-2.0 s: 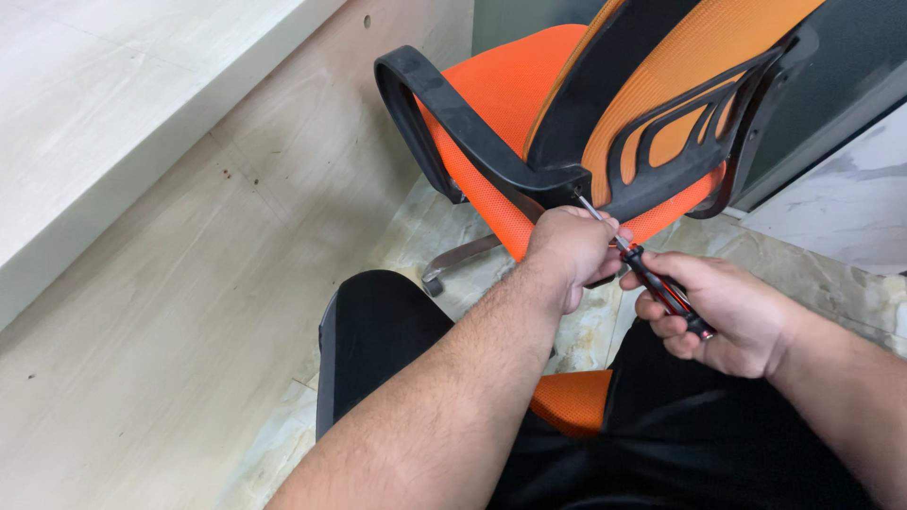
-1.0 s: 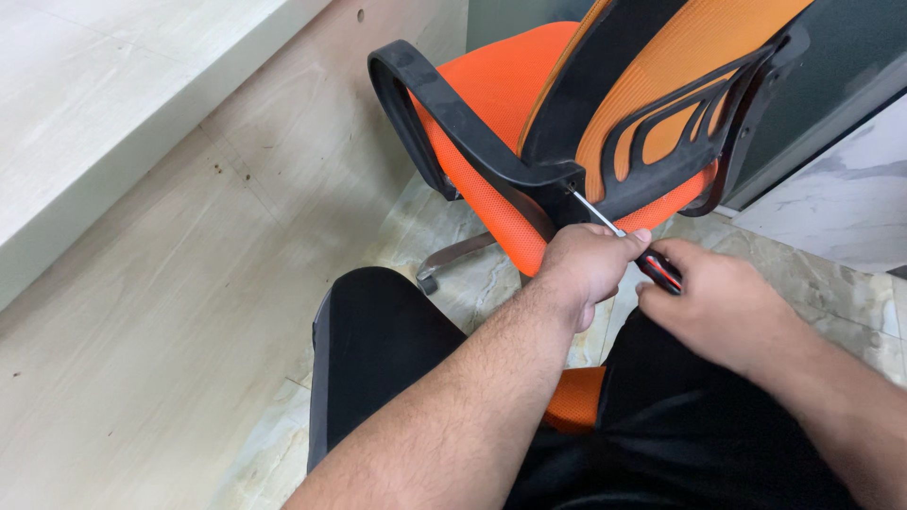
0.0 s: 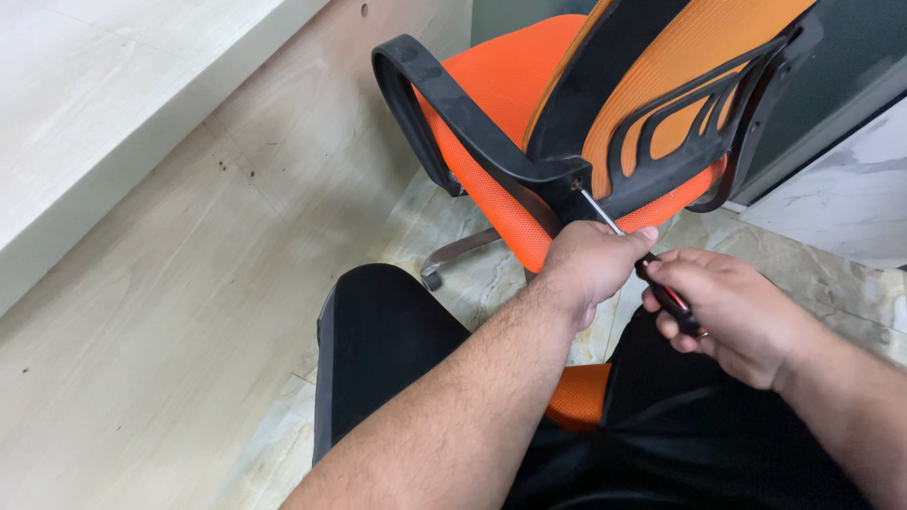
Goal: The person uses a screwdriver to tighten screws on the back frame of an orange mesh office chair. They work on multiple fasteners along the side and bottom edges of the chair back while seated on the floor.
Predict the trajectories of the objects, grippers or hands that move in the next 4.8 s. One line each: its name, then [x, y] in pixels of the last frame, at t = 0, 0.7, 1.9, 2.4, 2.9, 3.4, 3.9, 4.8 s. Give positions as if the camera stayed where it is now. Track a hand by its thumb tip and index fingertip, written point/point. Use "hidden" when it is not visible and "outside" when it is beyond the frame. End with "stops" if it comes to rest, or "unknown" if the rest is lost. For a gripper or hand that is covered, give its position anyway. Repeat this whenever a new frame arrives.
red and black screwdriver: [646, 266] [651, 266] [618, 269] [637, 267] [629, 264] [633, 272] [620, 264] [638, 259]
orange mesh office chair: [601, 120] [596, 127] [585, 122] [592, 126] [593, 122] [593, 121] [592, 128] [577, 117]
left hand: [653, 230]/[638, 258] [558, 200]/[508, 204] [552, 204]/[520, 212] [575, 213]/[539, 221] [569, 208]/[530, 219] [574, 207]/[532, 212] [569, 218]/[529, 221] [621, 230]/[625, 259]
right hand: [660, 269]/[651, 282] [671, 287]/[653, 267] [628, 277]/[611, 275] [647, 284]/[644, 292] [640, 284]/[648, 291] [646, 265]/[634, 275] [638, 281]/[634, 263] [651, 261]/[627, 246]

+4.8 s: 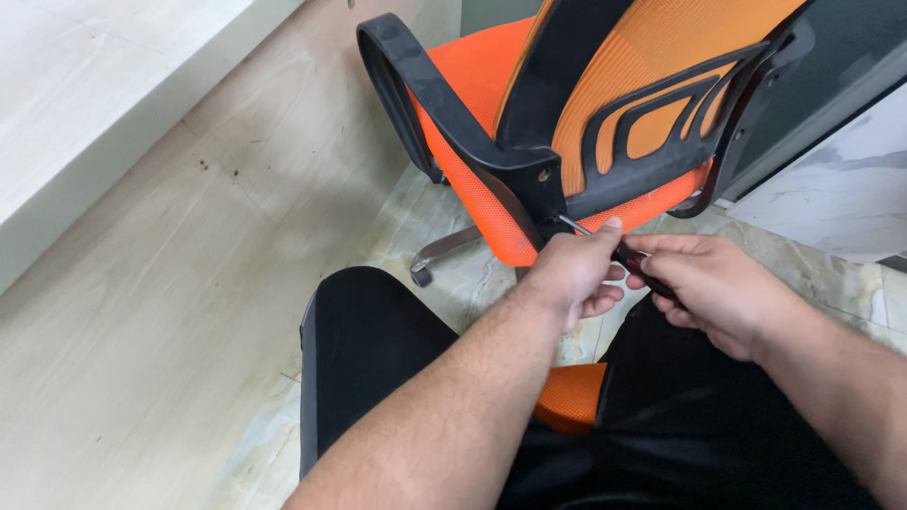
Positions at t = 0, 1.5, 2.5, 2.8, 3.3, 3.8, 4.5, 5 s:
red and black screwdriver: [626, 256] [605, 258] [611, 257] [611, 255] [605, 253] [594, 250] [624, 246] [621, 256]
left hand: [610, 227]/[614, 256] [579, 227]/[579, 238] [608, 228]/[613, 255] [597, 236]/[602, 251] [587, 229]/[590, 241] [560, 229]/[560, 237] [539, 206]/[521, 218] [612, 224]/[619, 251]
right hand: [640, 257]/[616, 244] [625, 249]/[612, 268] [631, 273]/[624, 256] [637, 288]/[644, 258] [618, 279]/[629, 248] [612, 269]/[620, 257] [639, 251]/[623, 249] [640, 263]/[643, 236]

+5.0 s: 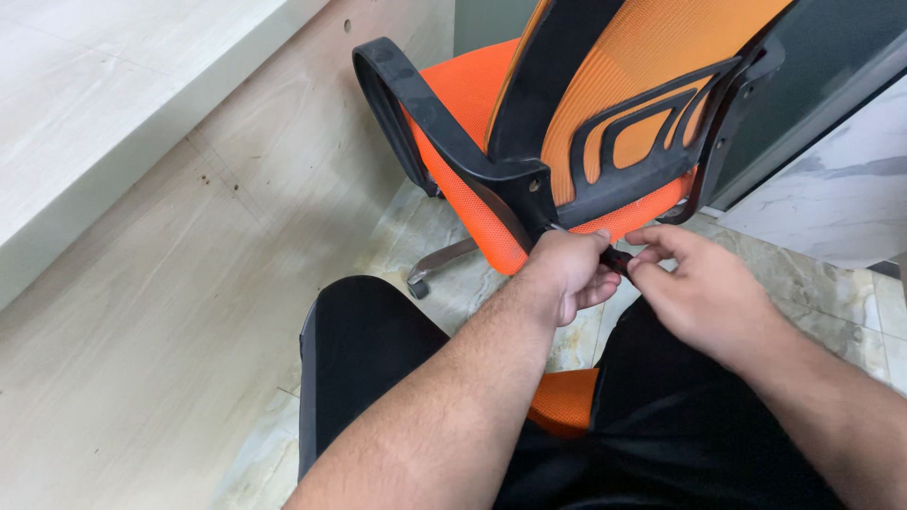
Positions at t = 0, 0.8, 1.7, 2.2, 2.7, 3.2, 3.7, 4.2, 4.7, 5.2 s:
left hand: [606, 228]/[613, 255] [606, 272]/[608, 269] [593, 233]/[590, 249] [545, 209]/[491, 221] [534, 198]/[496, 214] [551, 210]/[517, 225] [595, 221]/[599, 249] [597, 236]/[599, 252] [603, 239]/[605, 252] [600, 236]/[607, 246]
right hand: [633, 266]/[636, 239] [652, 248]/[640, 250] [617, 283]/[627, 249] [613, 294]/[618, 268] [621, 299]/[626, 267] [630, 289]/[623, 274] [637, 297]/[624, 260] [632, 276]/[625, 276] [645, 263]/[631, 273] [653, 256]/[627, 270]

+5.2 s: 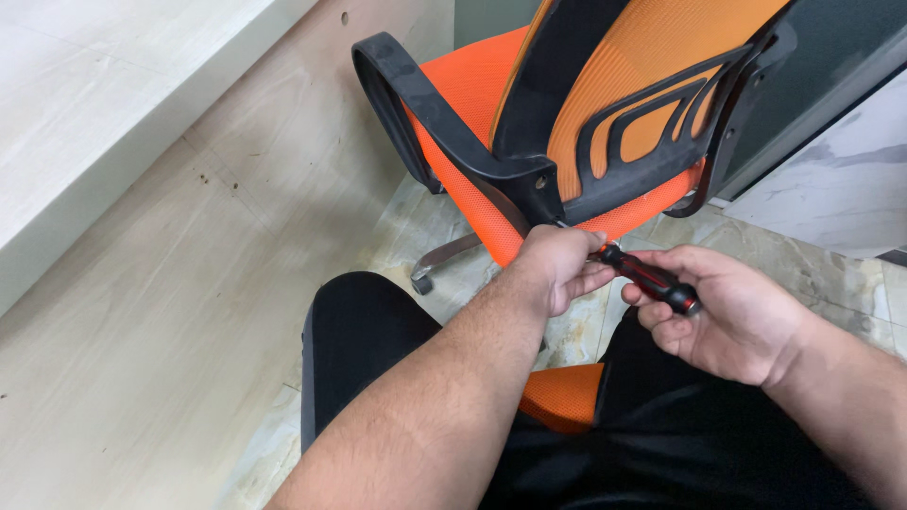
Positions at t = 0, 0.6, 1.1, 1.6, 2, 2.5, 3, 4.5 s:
red and black screwdriver: [624, 264] [616, 260] [615, 258] [612, 262] [611, 257] [612, 257] [613, 260] [604, 258]
right hand: [655, 253]/[630, 266] [634, 260]/[619, 254] [653, 259]/[628, 264] [641, 256]/[616, 261] [634, 280]/[626, 254] [626, 286]/[624, 259] [633, 283]/[636, 255] [618, 288]/[617, 250]

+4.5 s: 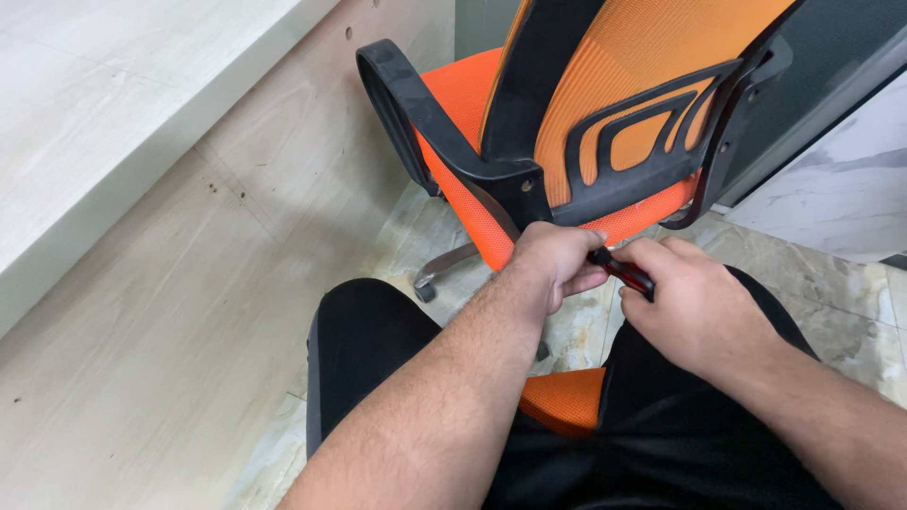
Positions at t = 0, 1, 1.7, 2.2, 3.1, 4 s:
red and black screwdriver: [608, 262] [607, 258] [604, 256] [637, 255] [636, 263] [629, 268]
left hand: [599, 234]/[600, 247] [586, 232]/[585, 245] [517, 214]/[495, 223] [609, 235]/[608, 261] [619, 243]/[630, 252] [619, 242]/[622, 255]
right hand: [622, 292]/[621, 254] [623, 287]/[622, 260] [642, 250]/[624, 262] [664, 288]/[645, 240] [657, 258]/[643, 262] [646, 301]/[638, 252]

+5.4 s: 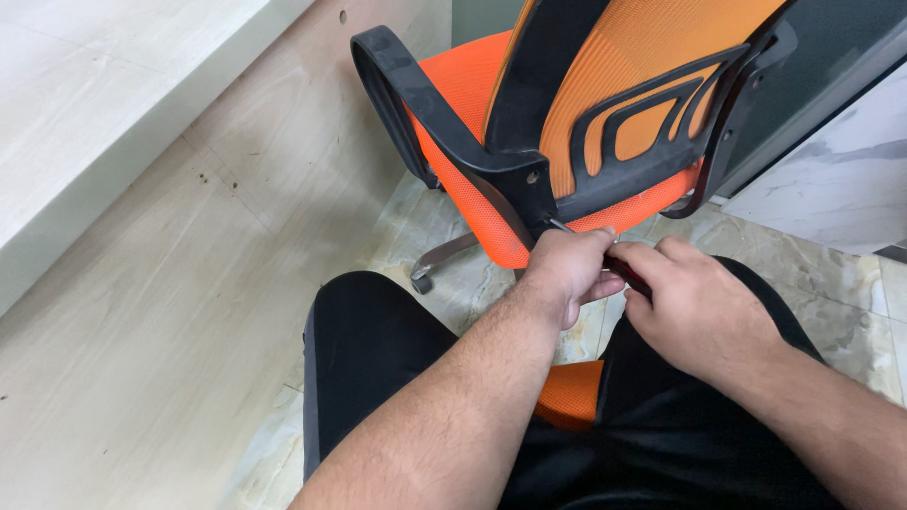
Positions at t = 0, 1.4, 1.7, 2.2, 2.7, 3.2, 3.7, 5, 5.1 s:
red and black screwdriver: [616, 265] [603, 268] [602, 273] [602, 273] [608, 269] [604, 272] [598, 263] [612, 263] [611, 261]
left hand: [606, 236]/[613, 251] [586, 243]/[596, 250] [592, 248]/[604, 257] [600, 241]/[604, 265] [600, 241]/[596, 261] [603, 242]/[590, 266] [570, 231]/[544, 254] [545, 208]/[515, 216] [546, 208]/[514, 215]
right hand: [636, 292]/[618, 252] [620, 309]/[626, 273] [601, 308]/[601, 259] [612, 285]/[603, 274] [614, 290]/[622, 262] [616, 288]/[612, 278] [617, 271]/[611, 284] [620, 268]/[608, 274] [614, 269]/[602, 273]

